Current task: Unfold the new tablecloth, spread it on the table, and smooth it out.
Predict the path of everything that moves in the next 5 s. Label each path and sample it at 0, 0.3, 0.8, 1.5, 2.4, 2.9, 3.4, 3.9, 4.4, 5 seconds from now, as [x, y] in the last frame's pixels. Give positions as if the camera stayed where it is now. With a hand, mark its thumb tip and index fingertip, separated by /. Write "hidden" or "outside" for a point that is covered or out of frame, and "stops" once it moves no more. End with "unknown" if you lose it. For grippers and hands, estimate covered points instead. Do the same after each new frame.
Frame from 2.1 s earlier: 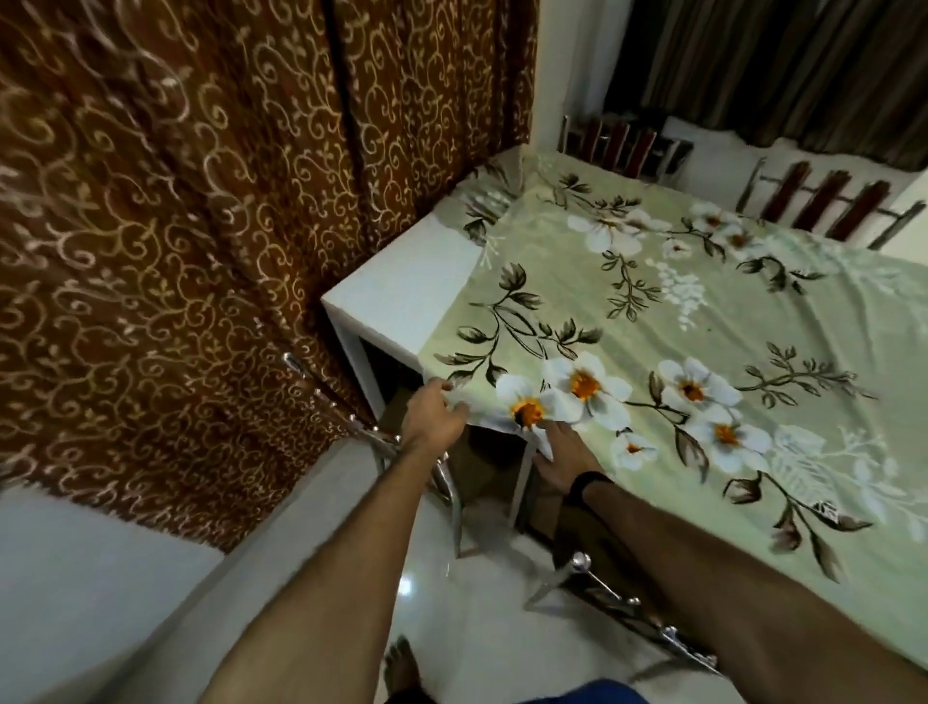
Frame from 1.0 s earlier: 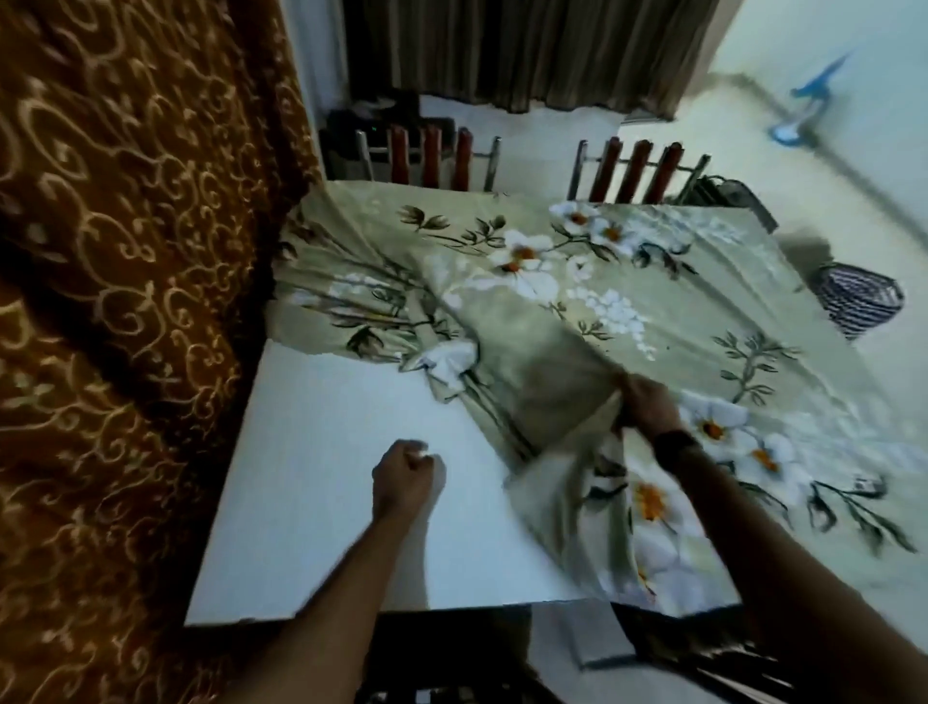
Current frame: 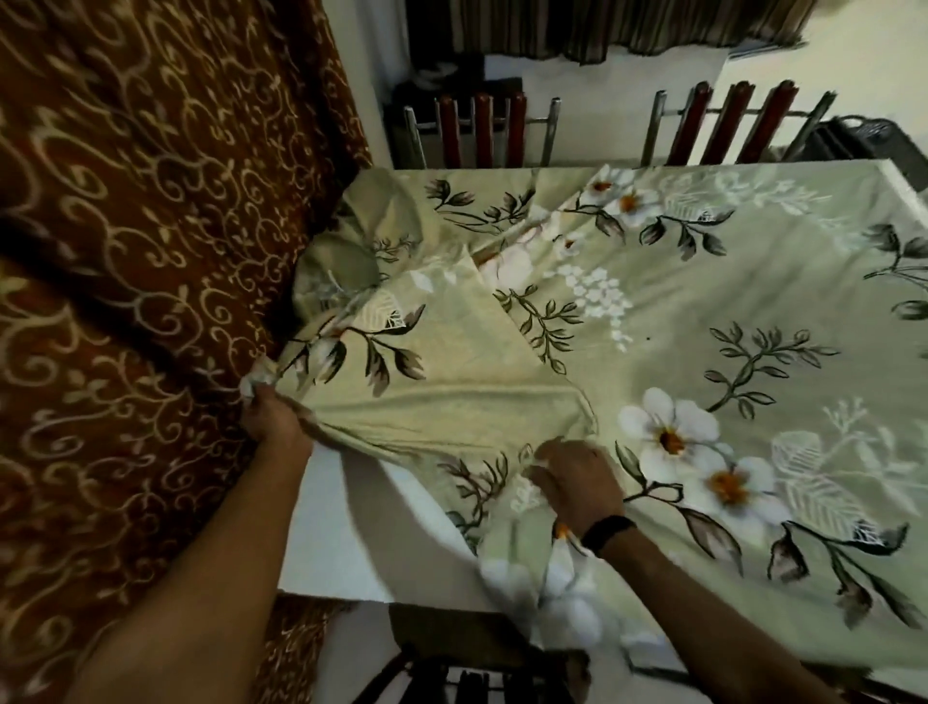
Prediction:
green floral tablecloth: [592, 331] [567, 343] [568, 350] [597, 353] [529, 364] [564, 340] [548, 339] [552, 353] [542, 364] [548, 364]
left hand: [267, 382]/[269, 388] [376, 449]/[366, 459] [334, 478]/[300, 461] [288, 509]/[269, 519] [369, 430]/[368, 430] [385, 409]/[365, 420] [239, 476]/[196, 489] unknown
right hand: [534, 465]/[540, 456] [548, 514]/[575, 474] [561, 493]/[602, 460] [586, 509]/[629, 473] [472, 411]/[441, 412] [468, 418]/[505, 381] [412, 424]/[424, 396] [474, 477]/[495, 430] [423, 529]/[460, 467] [385, 547]/[416, 485]

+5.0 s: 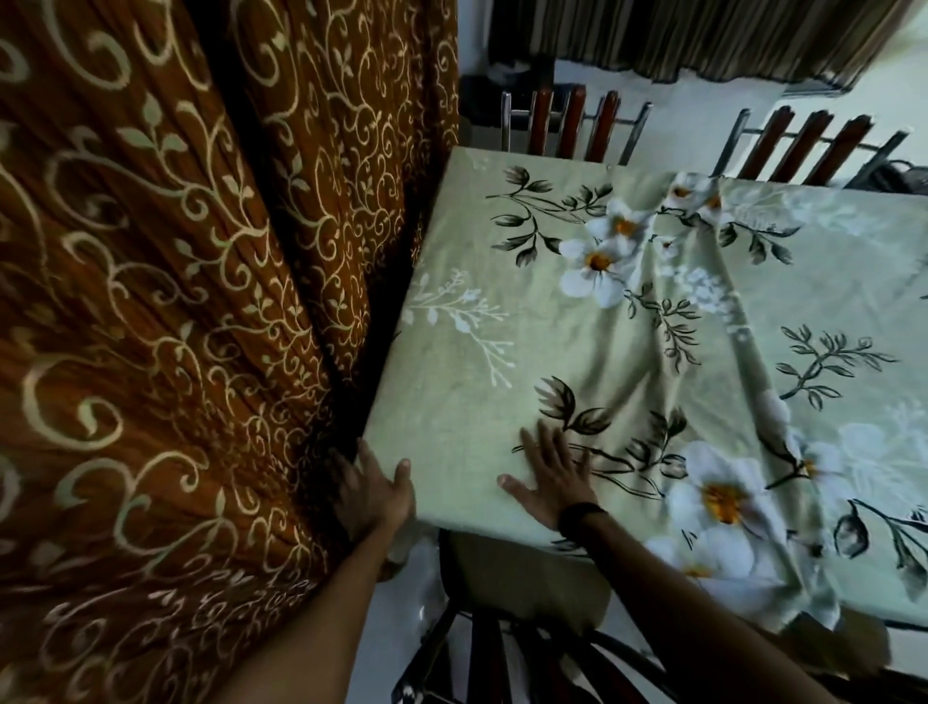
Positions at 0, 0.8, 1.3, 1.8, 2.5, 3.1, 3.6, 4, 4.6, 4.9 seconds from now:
green floral tablecloth: [682, 327] [727, 351] [789, 367] [807, 362] outside outside outside outside outside outside
left hand: [402, 465]/[357, 442] [651, 520]/[602, 468] [751, 545]/[690, 503] [892, 568]/[827, 510] outside outside outside outside outside outside
right hand: [503, 477]/[528, 428] [830, 541]/[870, 517] outside outside outside outside outside outside outside outside

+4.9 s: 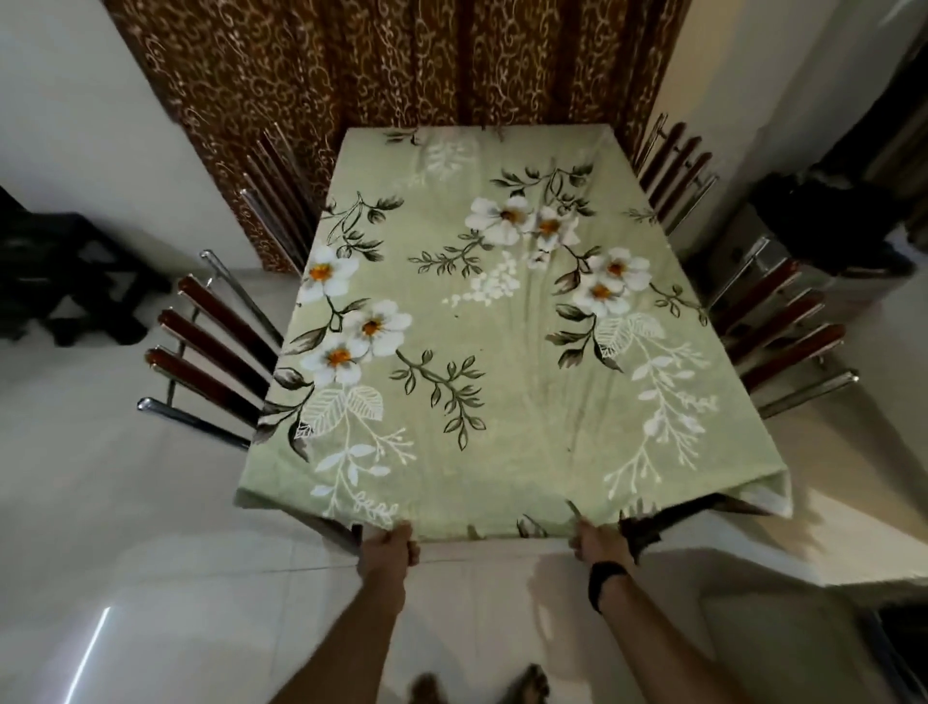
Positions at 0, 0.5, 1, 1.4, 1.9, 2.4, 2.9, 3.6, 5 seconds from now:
green floral tablecloth: [486, 298] [498, 312] [546, 299] [583, 299] [580, 298] [531, 304] [479, 310] [512, 311] [512, 311]
left hand: [412, 530]/[412, 538] [493, 536]/[497, 562] [646, 459]/[658, 491] [682, 485]/[700, 504] [655, 461]/[603, 428] [447, 445]/[408, 419] [335, 492]/[303, 467] [420, 300]/[388, 266] [878, 535]/[831, 490]
right hand: [581, 524]/[576, 540] [671, 508]/[666, 528] [781, 445]/[790, 467] [805, 484]/[815, 505] [721, 456]/[710, 416] [553, 446]/[566, 402] [437, 501]/[460, 448] [475, 347]/[493, 311] outside

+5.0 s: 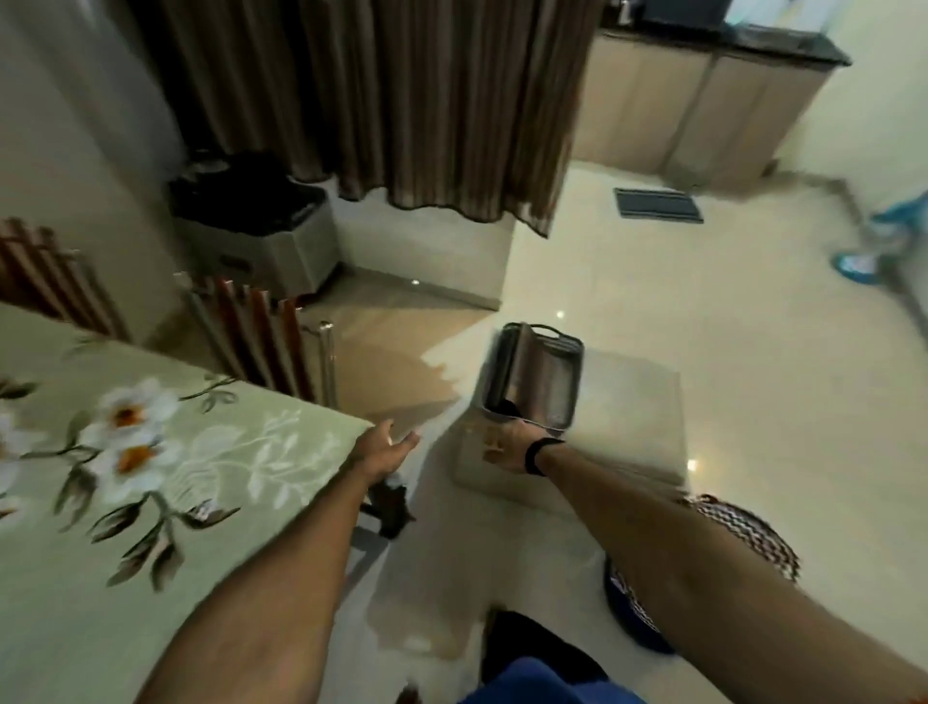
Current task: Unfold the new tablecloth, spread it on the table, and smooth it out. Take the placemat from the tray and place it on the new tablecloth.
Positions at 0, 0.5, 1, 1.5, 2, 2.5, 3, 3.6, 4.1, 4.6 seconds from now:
purple perforated plastic tray: [534, 377] [534, 377] [550, 379] [502, 292] [252, 356] [104, 529] [119, 523] stops
brown woven placemat: [532, 375] [532, 375] [549, 377] [501, 288] [228, 362] [91, 537] [97, 533] outside outside outside
left hand: [420, 430]/[389, 421] [520, 358]/[498, 360] [505, 376]/[505, 382] [441, 303]/[446, 309] [168, 425]/[173, 427] [35, 649]/[47, 642] [61, 550]/[49, 578] outside outside outside
right hand: [487, 453]/[492, 442] [593, 383]/[605, 380] [586, 388]/[587, 395] [556, 295]/[560, 302] [325, 314]/[331, 322] [179, 453]/[190, 463] [35, 490]/[37, 449] outside outside outside

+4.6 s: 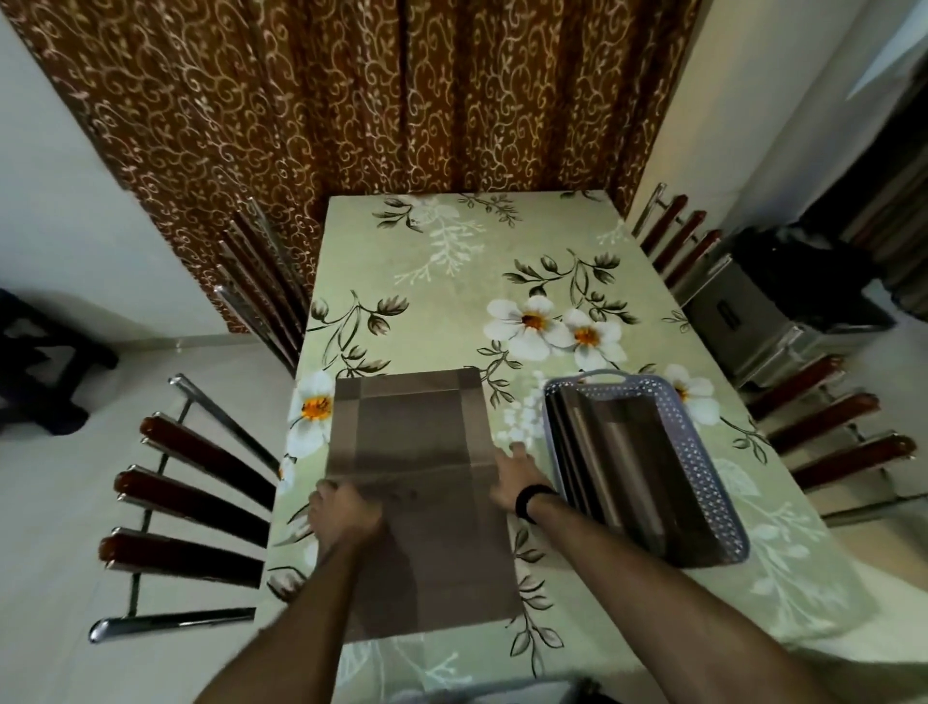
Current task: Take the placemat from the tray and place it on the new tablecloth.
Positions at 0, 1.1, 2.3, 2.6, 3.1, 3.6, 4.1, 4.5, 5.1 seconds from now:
purple perforated plastic tray: [638, 467] [534, 485] [522, 485] stops
brown woven placemat: [420, 494] [394, 486] stops
brown woven placemat: [632, 472] [524, 489] [653, 406] [682, 469] [664, 467] [658, 454] stops
brown woven placemat: hidden hidden [541, 495] [541, 495] [541, 495] [556, 482] [511, 454] [518, 423] [519, 345]
left hand: [374, 499]/[355, 497] [494, 479]/[469, 478] [592, 358]/[573, 342] [645, 444]/[606, 419] [622, 459]/[596, 436] [542, 446]/[509, 437] [475, 473]/[468, 465] [441, 417]/[420, 432] [443, 293]/[446, 300]
right hand: [497, 486]/[494, 450] [597, 490]/[602, 470] [741, 350]/[754, 305] [759, 443]/[760, 411] [741, 446]/[725, 424] [646, 417]/[638, 394] [512, 418]/[524, 376] [519, 335]/[527, 333] [557, 274]/[557, 276]

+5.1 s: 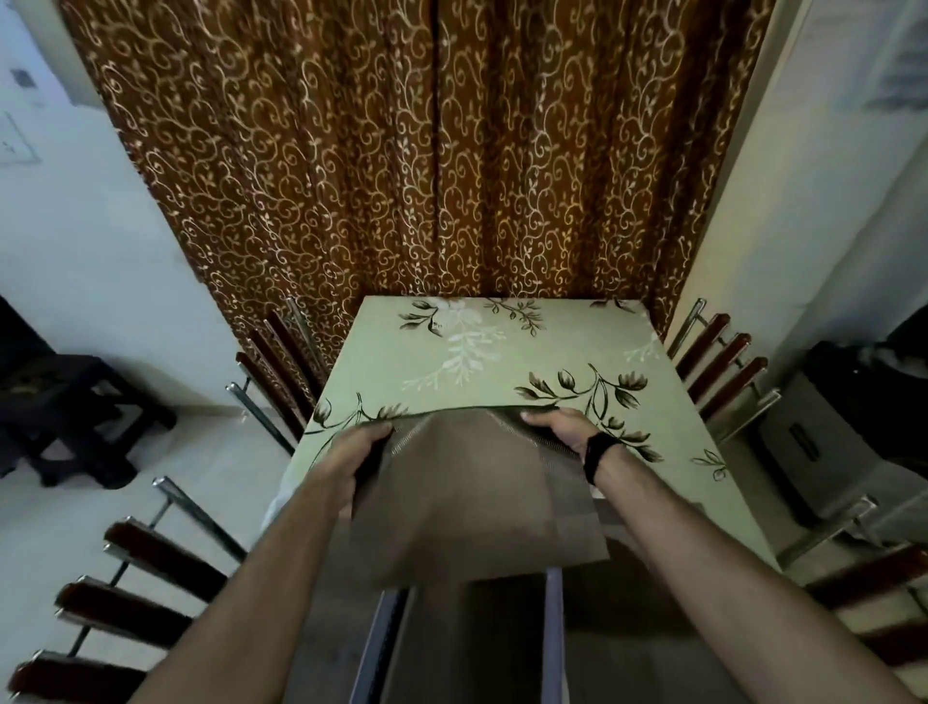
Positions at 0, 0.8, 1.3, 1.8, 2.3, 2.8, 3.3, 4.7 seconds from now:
brown woven placemat: [471, 494] [406, 391] [409, 398] [404, 385] stops
brown woven placemat: [471, 646] [471, 646] [471, 646] [471, 646] [462, 667] [436, 622] [496, 515] [574, 405]
left hand: [393, 429]/[400, 434] [359, 364]/[356, 364] [364, 390]/[345, 376] [409, 447]/[405, 448] [422, 602]/[400, 564] [423, 576]/[429, 564] [426, 488]/[434, 505] [552, 362]/[546, 365]
right hand: [519, 416]/[523, 417] [455, 369]/[455, 349] [441, 401]/[449, 381] [438, 436]/[439, 435] [513, 631]/[513, 596] [460, 549]/[480, 516] [557, 442]/[566, 409] [638, 375]/[645, 370]

